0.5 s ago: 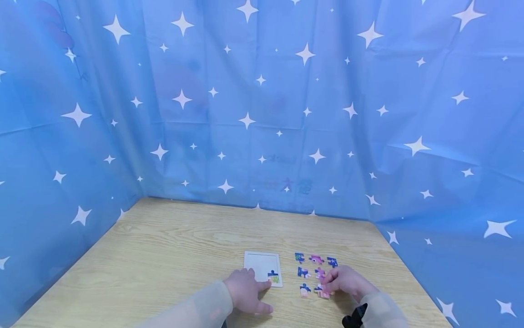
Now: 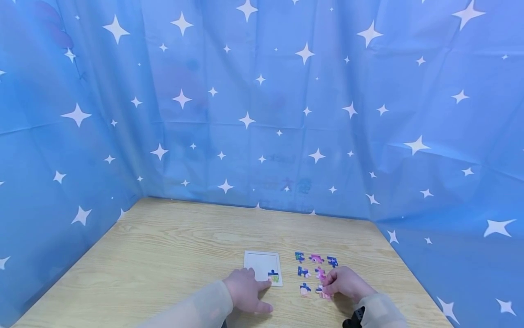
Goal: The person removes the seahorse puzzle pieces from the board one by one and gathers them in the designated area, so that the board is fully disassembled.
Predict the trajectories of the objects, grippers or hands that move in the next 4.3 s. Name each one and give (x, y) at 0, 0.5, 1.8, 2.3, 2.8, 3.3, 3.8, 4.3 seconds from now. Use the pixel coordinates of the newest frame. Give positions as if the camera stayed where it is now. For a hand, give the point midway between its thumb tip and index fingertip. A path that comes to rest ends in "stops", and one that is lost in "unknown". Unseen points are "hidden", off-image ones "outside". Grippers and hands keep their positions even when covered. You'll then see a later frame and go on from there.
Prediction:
blue and yellow-green puzzle piece: (273, 276) (273, 276) (274, 276) (274, 276) (274, 277) (274, 277) (278, 275) (300, 277)
right hand: (332, 290) (331, 291) (281, 275) (279, 276) (280, 274) (280, 272) (285, 269) (307, 272)

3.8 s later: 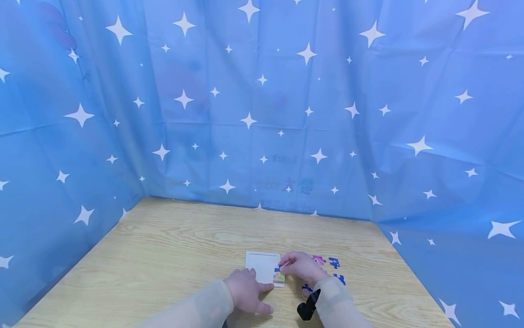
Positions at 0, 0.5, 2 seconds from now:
blue and yellow-green puzzle piece: (279, 275) (301, 278) (344, 294)
right hand: (286, 269) (308, 272) (352, 291)

